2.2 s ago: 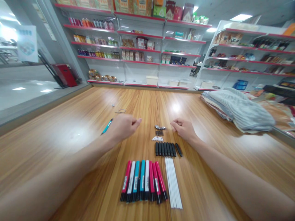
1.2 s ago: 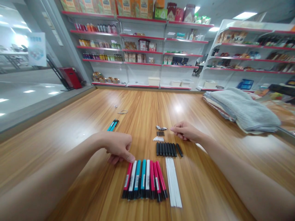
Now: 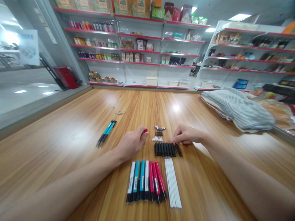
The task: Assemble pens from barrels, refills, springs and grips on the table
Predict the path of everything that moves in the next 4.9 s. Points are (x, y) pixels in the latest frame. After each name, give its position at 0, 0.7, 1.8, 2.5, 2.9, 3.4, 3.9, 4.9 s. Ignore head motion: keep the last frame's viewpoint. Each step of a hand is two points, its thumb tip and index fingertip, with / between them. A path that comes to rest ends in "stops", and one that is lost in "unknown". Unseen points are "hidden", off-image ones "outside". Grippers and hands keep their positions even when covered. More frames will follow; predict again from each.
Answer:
pink pen barrel: (144, 131) (144, 130) (144, 131) (142, 135) (137, 128) (136, 127) (132, 124) (132, 126)
white pen refill: (176, 182) (179, 183) (181, 185) (197, 182) (197, 182) (198, 179) (191, 166) (183, 145)
left hand: (148, 133)/(147, 135) (146, 133)/(145, 135) (147, 134)/(146, 135) (143, 127)/(142, 128) (137, 122)/(138, 122) (136, 121)/(138, 122) (134, 122)/(137, 122) (134, 119)/(135, 115)
right hand: (172, 141)/(183, 145) (181, 173)/(191, 173) (182, 179)/(192, 174) (197, 175)/(196, 176) (195, 175)/(194, 175) (195, 176)/(193, 171) (192, 157)/(191, 159) (180, 137)/(181, 136)

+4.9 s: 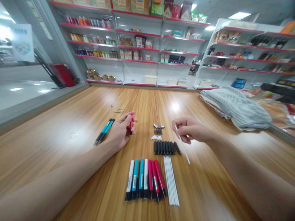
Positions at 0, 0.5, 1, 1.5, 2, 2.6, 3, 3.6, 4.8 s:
pink pen barrel: (130, 124) (144, 129) (148, 135) (142, 130) (147, 131) stops
white pen refill: (183, 144) (170, 123) (164, 129) (181, 129) (176, 124) (161, 130) (160, 132) (161, 133) (160, 136)
left hand: (133, 117)/(134, 113) (147, 131)/(150, 127) (151, 137)/(155, 135) (146, 130)/(151, 128) (150, 139)/(151, 139) (151, 138)/(150, 139) (151, 138)/(150, 139) (151, 138)/(151, 139) (150, 141)/(149, 142)
right hand: (179, 135)/(180, 134) (178, 119)/(178, 123) (172, 126)/(170, 128) (185, 122)/(183, 127) (179, 123)/(176, 123) (167, 128)/(162, 129) (165, 130)/(161, 130) (164, 131)/(160, 132) (164, 136)/(160, 134)

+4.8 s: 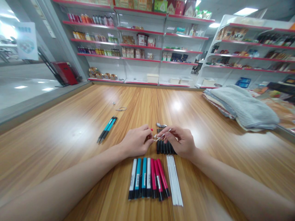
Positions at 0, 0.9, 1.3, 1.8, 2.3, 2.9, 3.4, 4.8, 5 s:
pink pen barrel: (151, 130) (151, 130) (151, 129) (152, 132) (148, 136) (148, 137) (147, 136) (145, 132) (146, 131)
white pen refill: (164, 134) (166, 136) (165, 137) (169, 140) (171, 139) (169, 141) hidden (173, 132) (173, 133)
silver pen push button: (166, 126) (166, 126) (166, 126) (166, 126) (166, 126) (166, 126) (166, 126) (167, 133) (169, 132)
left hand: (153, 140)/(151, 140) (152, 140)/(150, 140) (150, 137)/(150, 138) (157, 136)/(155, 140) (157, 138)/(158, 135) (157, 138)/(159, 138) (154, 137)/(153, 139) (152, 133)/(149, 135) (152, 133)/(149, 135)
right hand: (167, 135)/(163, 133) (169, 137)/(163, 136) (167, 138)/(161, 137) (162, 140)/(161, 139) (164, 138)/(162, 137) (162, 141)/(160, 140) (169, 138)/(163, 135) (168, 134)/(169, 135) (171, 133)/(172, 134)

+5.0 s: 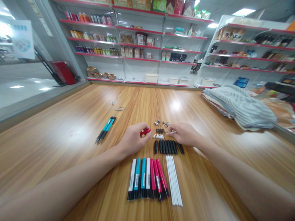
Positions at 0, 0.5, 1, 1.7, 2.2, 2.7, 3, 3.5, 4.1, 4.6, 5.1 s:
pink pen barrel: (145, 131) (148, 138) (146, 134) (146, 132) (146, 134) (147, 137) (149, 139) (148, 145) (147, 140) stops
white pen refill: (172, 133) (164, 143) (177, 137) (176, 145) (172, 142) (176, 147) (175, 146) (171, 146) (161, 136) (157, 137) (157, 138)
silver pen push button: (168, 132) (158, 137) hidden hidden hidden hidden hidden hidden hidden hidden hidden
left hand: (151, 133)/(149, 135) (158, 142)/(156, 142) (153, 135)/(151, 140) (152, 134)/(150, 138) (154, 135)/(152, 140) (157, 140)/(154, 143) (158, 143)/(154, 144) (158, 147)/(159, 147) (157, 140)/(157, 141) stops
right hand: (170, 133)/(171, 134) (161, 140)/(161, 139) (169, 133)/(163, 133) (170, 146)/(165, 144) (171, 139)/(163, 140) (164, 141)/(160, 143) (165, 140)/(162, 142) (159, 144)/(167, 145) (170, 134)/(173, 140) (169, 135)/(171, 140) (175, 127)/(180, 138)

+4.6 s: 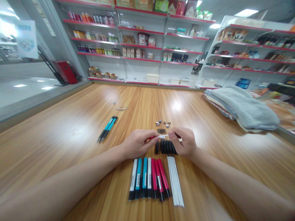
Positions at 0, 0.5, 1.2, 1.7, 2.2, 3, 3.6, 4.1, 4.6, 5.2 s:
right hand: (171, 135)/(172, 140) (177, 127)/(182, 138) (172, 134)/(169, 132) (170, 133)/(168, 133) (170, 131)/(171, 132) (172, 132)/(171, 132) (171, 133)/(170, 132) (172, 131)/(171, 130) (169, 133)/(168, 134) (172, 131)/(170, 131)

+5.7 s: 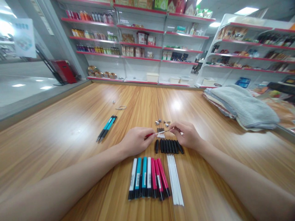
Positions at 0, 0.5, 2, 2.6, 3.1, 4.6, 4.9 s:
black pen grip: (181, 147) (181, 147) (183, 147) (186, 131) (171, 128) (162, 134) (161, 133)
right hand: (172, 130)/(170, 130) (169, 134)/(167, 134) (184, 147)/(189, 147) (185, 128)/(188, 132) (175, 128)/(171, 130) (166, 138)/(160, 131) (166, 136)/(164, 132)

